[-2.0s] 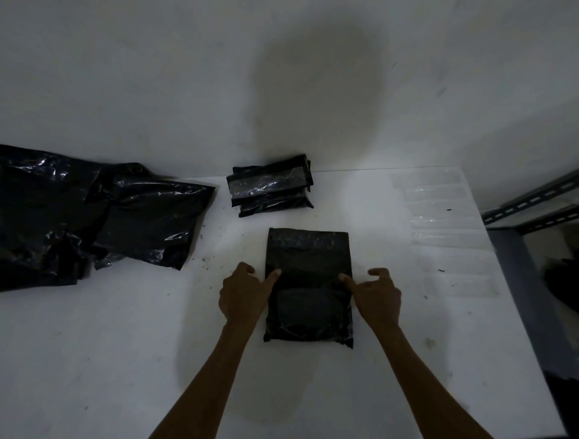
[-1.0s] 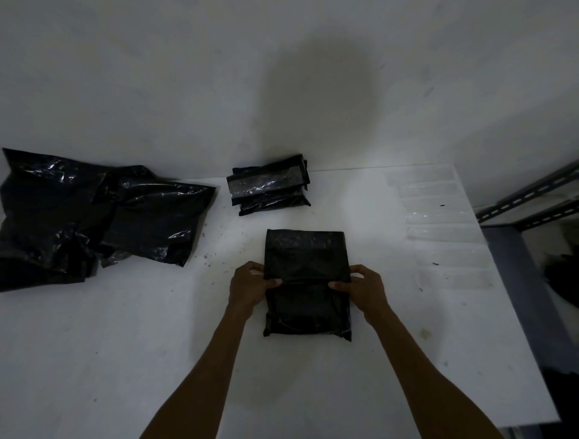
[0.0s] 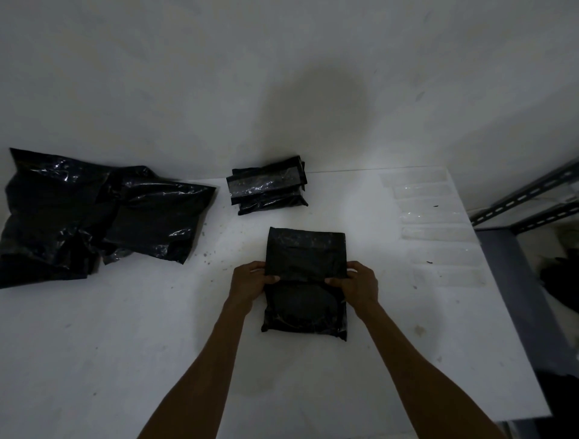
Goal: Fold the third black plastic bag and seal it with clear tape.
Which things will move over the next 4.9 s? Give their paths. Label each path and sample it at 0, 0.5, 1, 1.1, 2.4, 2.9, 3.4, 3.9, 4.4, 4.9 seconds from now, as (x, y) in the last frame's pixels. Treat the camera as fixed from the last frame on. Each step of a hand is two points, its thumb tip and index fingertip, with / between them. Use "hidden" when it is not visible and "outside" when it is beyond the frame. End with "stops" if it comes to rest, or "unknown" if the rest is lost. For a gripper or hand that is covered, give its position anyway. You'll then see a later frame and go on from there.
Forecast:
black plastic bag: (306, 283) (305, 303) (309, 313) (307, 314) (306, 313) (308, 307) (306, 306) (307, 304) (307, 303) (307, 281)
left hand: (280, 278)/(274, 268) (267, 289)/(269, 277) (276, 304)/(280, 292) (297, 316)/(292, 300) (267, 276)/(253, 274) (263, 284)/(252, 270) (274, 291)/(253, 276) (269, 295)/(249, 277) (297, 329)/(298, 315) (300, 307)/(297, 294)
right hand: (325, 280)/(336, 270) (348, 293)/(345, 283) (362, 296)/(353, 289) (357, 279)/(362, 276) (335, 293)/(343, 281) (347, 277)/(356, 273) (346, 293)/(364, 280) (350, 303)/(365, 288) (323, 330)/(323, 308) (328, 318)/(325, 292)

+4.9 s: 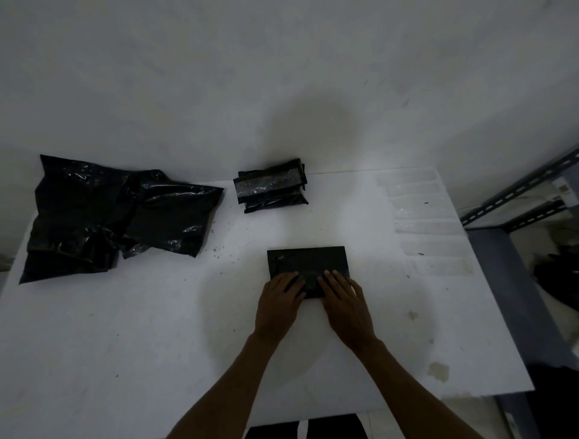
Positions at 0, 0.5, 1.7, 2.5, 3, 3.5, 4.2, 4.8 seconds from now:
black plastic bag: (308, 272) (308, 262) (336, 239) stops
clear tape strip: (440, 267) (440, 267) (440, 267) (443, 268) (432, 263) (415, 239) (377, 234) (344, 247)
left hand: (303, 294)/(300, 283) (302, 287)/(303, 276) (331, 261)/(330, 250) (332, 261)/(329, 250) (329, 266)/(331, 251) (329, 264)/(332, 250) (351, 253)/(346, 249) (310, 250)/(308, 246)
right hand: (329, 305)/(325, 281) (332, 296)/(325, 272) (457, 258)/(471, 254) (473, 274)/(476, 271) (462, 273)/(458, 268) (444, 237)/(443, 241) (412, 212)/(404, 219) (386, 244)/(388, 249)

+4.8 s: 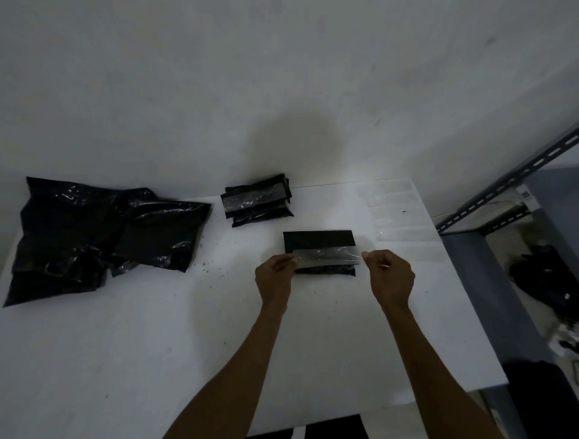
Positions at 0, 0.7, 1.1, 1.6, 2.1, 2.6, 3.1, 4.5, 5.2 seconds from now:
left hand: (296, 261)/(294, 257) (289, 261)/(287, 256) (290, 263)/(291, 258) (295, 257)/(291, 247) (309, 269)/(309, 258) (305, 266)/(300, 256) (302, 272)/(302, 259) (299, 267)/(293, 260) (302, 266)/(299, 257)
right hand: (366, 253)/(368, 258) (354, 266)/(359, 265) (351, 263)/(355, 265) (357, 260)/(365, 250) (339, 271)/(341, 259) (341, 265)/(347, 255) (333, 272)/(335, 260) (344, 264)/(345, 264) (339, 266)/(341, 259)

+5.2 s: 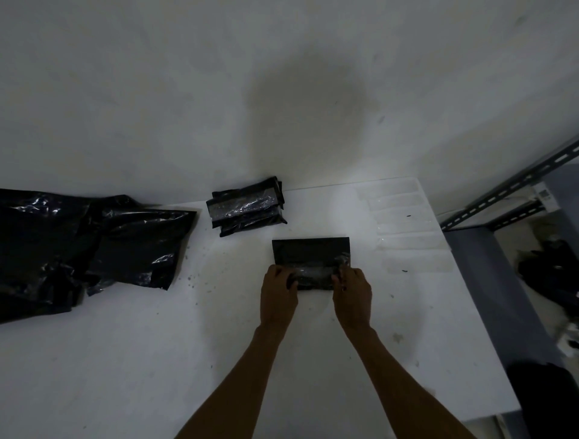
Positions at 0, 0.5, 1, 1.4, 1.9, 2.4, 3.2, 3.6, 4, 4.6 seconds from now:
left hand: (295, 282)/(292, 271) (293, 282)/(291, 270) (295, 296)/(304, 278) (301, 284)/(300, 275) (298, 284)/(299, 272) (299, 280)/(301, 273) (293, 278)/(292, 266) (289, 279)/(292, 268) (298, 297)/(299, 270) (291, 296)/(298, 271)
right hand: (336, 280)/(339, 273) (339, 287)/(340, 280) (335, 298)/(326, 277) (320, 284)/(320, 272) (323, 282)/(325, 266) (322, 284)/(323, 271) (328, 277)/(329, 268) (330, 276)/(329, 266) (326, 296)/(322, 270) (334, 294)/(327, 273)

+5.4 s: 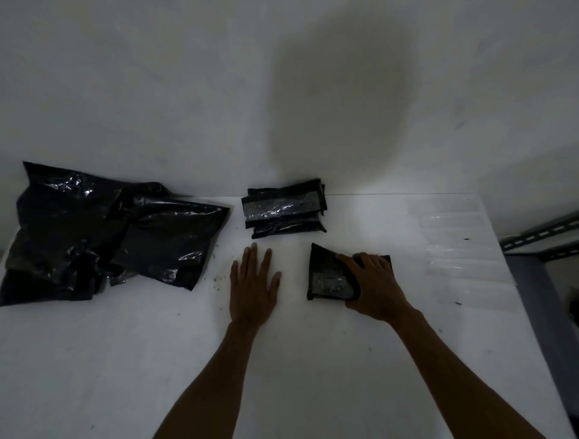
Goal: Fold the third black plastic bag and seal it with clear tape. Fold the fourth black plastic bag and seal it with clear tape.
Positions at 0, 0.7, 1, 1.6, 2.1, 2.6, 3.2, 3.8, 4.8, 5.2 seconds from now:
black plastic bag: (348, 274) (279, 195) stops
clear tape strip: (342, 286) (274, 203) (275, 205) (281, 205) stops
black plastic bag: (169, 241) (169, 241) (169, 241) (169, 241) (168, 237) (184, 245) (292, 314) (322, 310) (321, 320) (321, 318)
left hand: (275, 274)/(264, 250) (275, 272)/(264, 248) (275, 272)/(264, 249) (272, 273)/(263, 251) (206, 270)/(180, 241) (207, 285)/(200, 262) (301, 343)/(282, 326) (293, 330)/(284, 308) (306, 319)/(292, 281) (298, 300)/(286, 264)
right hand: (344, 303)/(341, 255) (283, 216)/(280, 188) (270, 221)/(275, 188) (283, 231)/(304, 196) (297, 276)/(315, 255) (299, 283)/(313, 259) (326, 317)/(341, 293) (324, 355)/(328, 324) (322, 328)/(330, 300) (345, 290)/(351, 264)

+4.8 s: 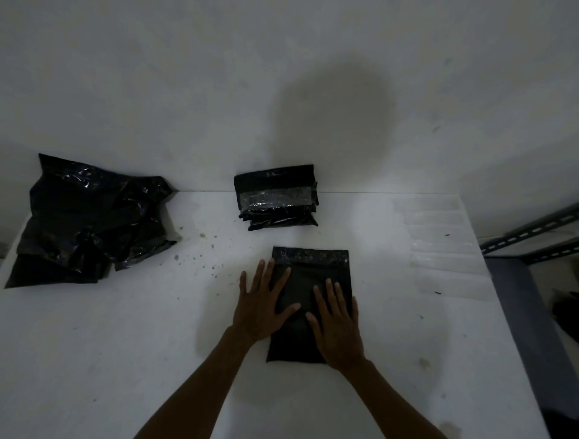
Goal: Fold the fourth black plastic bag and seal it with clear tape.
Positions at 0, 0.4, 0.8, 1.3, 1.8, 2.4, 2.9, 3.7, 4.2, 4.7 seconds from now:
left hand: (297, 304)/(284, 269) (290, 287)/(280, 254) (287, 265)/(279, 235) (273, 250)/(275, 245) (273, 257)/(274, 248) (292, 262)/(273, 230) (292, 296)/(257, 276) (291, 306)/(274, 294) (293, 311)/(283, 284) (286, 302)/(283, 286)
right hand: (312, 312)/(320, 288) (334, 279)/(340, 256) (346, 256)/(361, 244) (348, 251)/(349, 245) (353, 257)/(353, 250) (345, 258)/(360, 245) (340, 301)/(373, 291) (331, 309)/(355, 295) (326, 307)/(353, 280) (337, 303)/(357, 281)

